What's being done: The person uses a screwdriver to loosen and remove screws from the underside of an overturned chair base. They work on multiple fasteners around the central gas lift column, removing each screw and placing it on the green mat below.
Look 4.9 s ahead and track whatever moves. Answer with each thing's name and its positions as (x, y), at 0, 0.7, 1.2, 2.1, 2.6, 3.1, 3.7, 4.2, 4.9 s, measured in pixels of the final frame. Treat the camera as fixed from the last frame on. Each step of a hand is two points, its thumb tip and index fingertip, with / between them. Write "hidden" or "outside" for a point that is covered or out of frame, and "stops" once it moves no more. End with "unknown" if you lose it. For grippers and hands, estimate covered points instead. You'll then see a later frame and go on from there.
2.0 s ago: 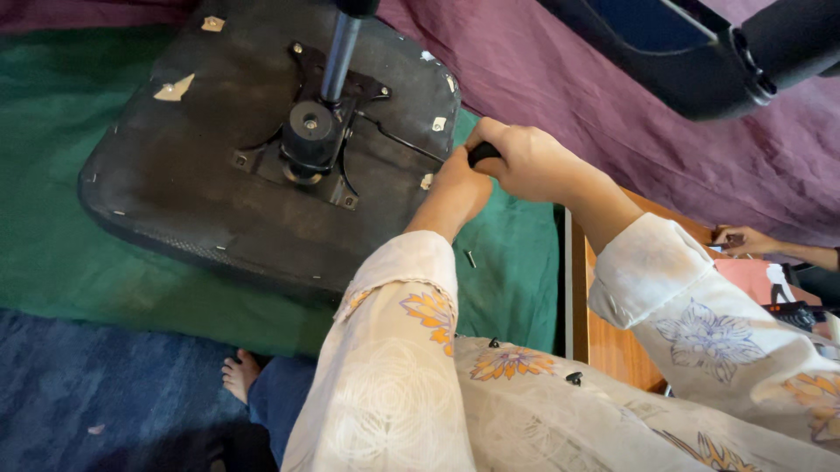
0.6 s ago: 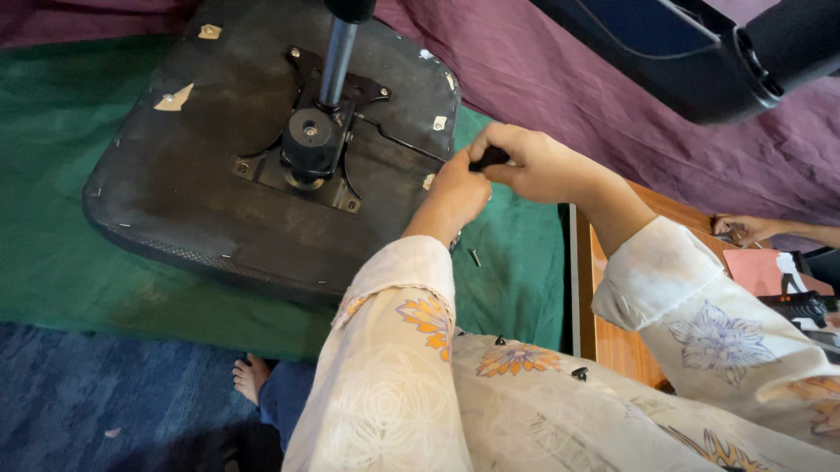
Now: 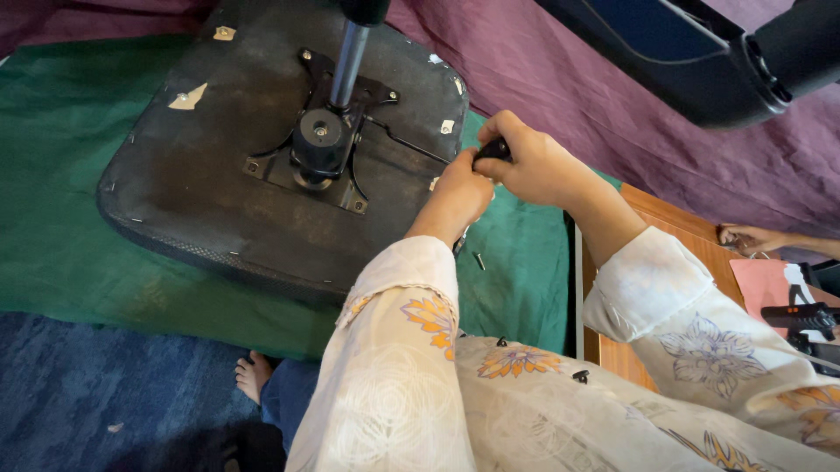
large black-handled screwdriver: (488, 152) (483, 154) (486, 166) (501, 164) (496, 156) (512, 157) (511, 154) (513, 154) (507, 145)
left hand: (485, 176)/(481, 147) (501, 185)/(483, 151) (489, 189)/(470, 158) (486, 206)/(471, 171) (485, 210)/(467, 175) (511, 196)/(485, 158) (512, 181)/(491, 139) (518, 173)/(499, 139) (497, 166)/(482, 131)
right hand: (478, 163)/(486, 137) (477, 173)/(476, 153) (497, 182)/(483, 159) (512, 139)/(512, 126) (507, 129)/(511, 116) (529, 161)/(516, 141) (520, 157)/(522, 138) (517, 158)/(511, 139) (514, 148)/(510, 118)

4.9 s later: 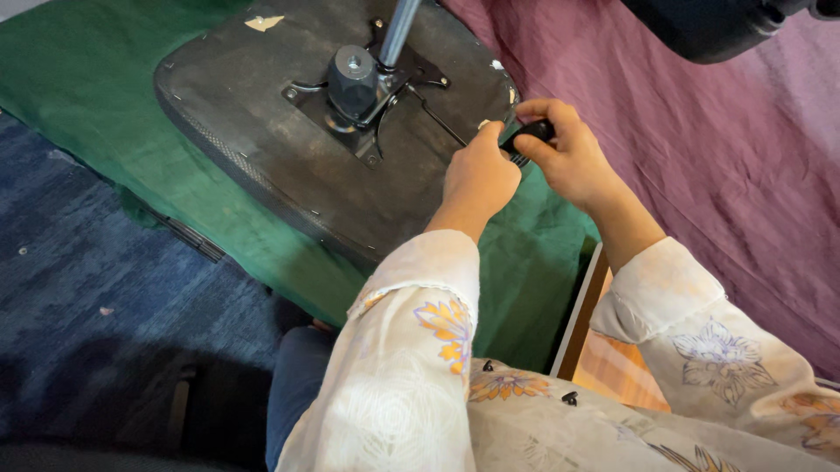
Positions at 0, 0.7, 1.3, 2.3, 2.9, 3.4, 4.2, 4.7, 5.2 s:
large black-handled screwdriver: (517, 140) (524, 142) (518, 158) (535, 150) (540, 162) (540, 163) (503, 147) (502, 148) (528, 143)
left hand: (504, 158)/(498, 126) (524, 174)/(509, 137) (505, 191)/(502, 159) (522, 158)/(522, 109) (532, 147)/(527, 126) (535, 153)/(520, 128) (481, 189)/(477, 170) (464, 191)/(467, 151) (516, 177)/(516, 123)
right hand: (523, 142)/(525, 113) (506, 144)/(516, 125) (525, 146)/(525, 138) (509, 151)/(522, 115) (507, 160)/(511, 140) (512, 171)/(517, 142) (527, 147)/(526, 117) (536, 145)/(539, 112) (531, 153)/(536, 126)

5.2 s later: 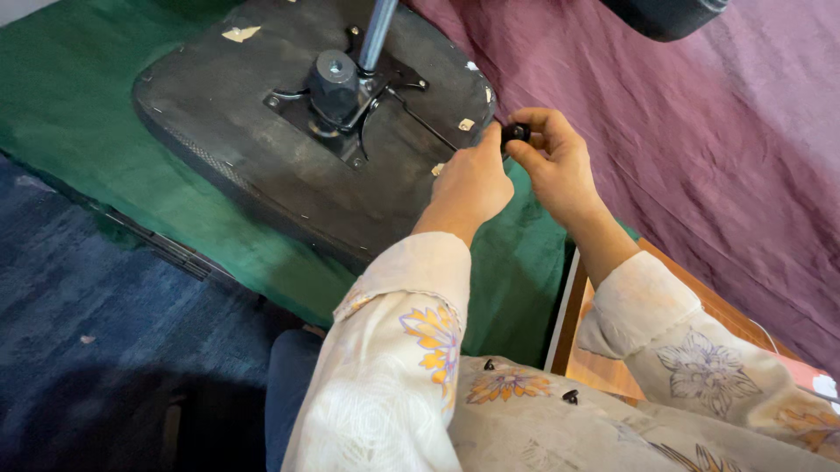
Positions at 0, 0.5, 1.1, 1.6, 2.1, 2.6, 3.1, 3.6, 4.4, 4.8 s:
large black-handled screwdriver: (508, 136) (504, 130) (490, 147) (488, 143) (491, 153) (484, 151) (484, 150) (492, 152) (491, 142) (484, 145)
left hand: (497, 171)/(495, 118) (511, 167)/(489, 110) (416, 219)/(400, 195) (402, 246)/(397, 224) (391, 258)/(390, 234) (389, 258)/(389, 231) (389, 259)/(389, 231) (396, 262)/(392, 238) (408, 354)/(401, 349) (410, 342)/(406, 335)
right hand: (511, 146)/(515, 119) (502, 141)/(509, 114) (511, 133)/(522, 113) (511, 127)/(521, 121) (508, 137)/(523, 134) (504, 132)/(507, 129) (504, 146)/(513, 119) (515, 146)/(515, 136) (510, 132)/(526, 105) (503, 136)/(500, 119)

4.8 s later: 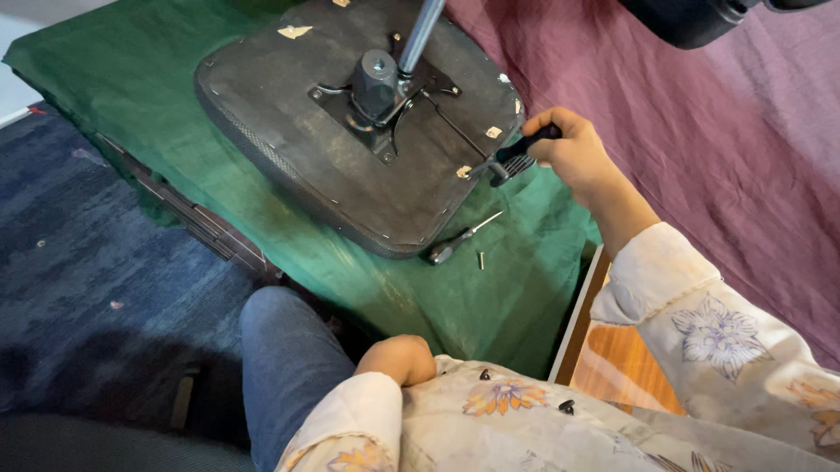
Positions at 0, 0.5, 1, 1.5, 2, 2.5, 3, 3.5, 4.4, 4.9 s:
large black-handled screwdriver: (511, 152) (514, 154) (532, 156) (554, 159) (554, 156) (554, 152) (534, 150) (520, 155) (546, 141) (551, 138)
left hand: (423, 338)/(420, 331) (434, 266)/(431, 252) (541, 145)/(543, 126) (545, 141)/(539, 127) (543, 135)/(539, 121) (544, 136)/(537, 124) (509, 154)/(506, 149) (470, 194)/(469, 185) (544, 164)/(528, 140) (545, 169)/(526, 135)
right hand: (529, 144)/(528, 129) (536, 143)/(547, 122) (517, 148)/(531, 128) (517, 159)/(521, 136) (514, 158)/(523, 136) (519, 156)/(529, 134) (537, 146)/(545, 139) (540, 148)/(549, 131) (527, 142)/(541, 131) (532, 140)/(561, 135)

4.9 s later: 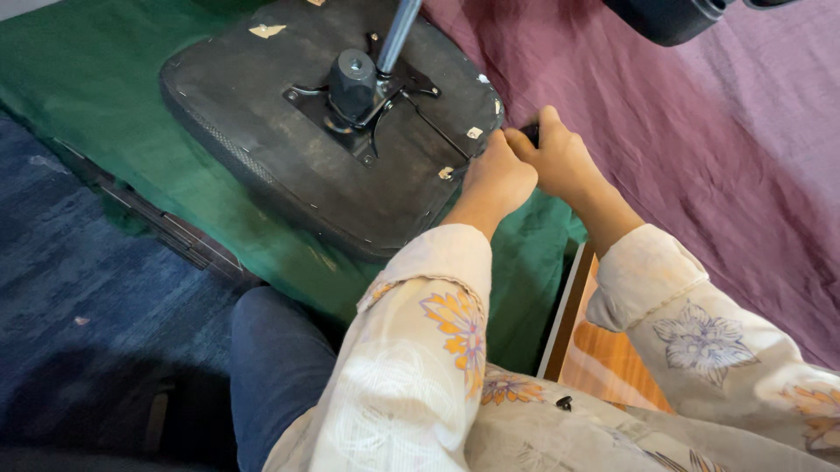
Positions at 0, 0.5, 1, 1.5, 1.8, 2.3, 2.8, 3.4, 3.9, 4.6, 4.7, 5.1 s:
left hand: (523, 166)/(503, 132) (521, 169)/(502, 121) (517, 160)/(512, 126) (521, 164)/(515, 142) (524, 168)/(503, 142) (516, 140)/(519, 109) (519, 121)/(515, 109) (527, 136)/(513, 117) (524, 124)/(521, 114) (529, 135)/(526, 124) (526, 135)/(522, 121) (521, 129)/(520, 120)
right hand: (509, 137)/(537, 131) (503, 138)/(513, 121) (517, 150)/(513, 139) (517, 143)/(527, 133) (517, 138)/(521, 126) (503, 138)/(520, 109) (500, 150)/(511, 126) (503, 153)/(506, 127) (496, 152)/(501, 134) (502, 147)/(514, 132) (501, 146)/(516, 127) (510, 149)/(516, 122)

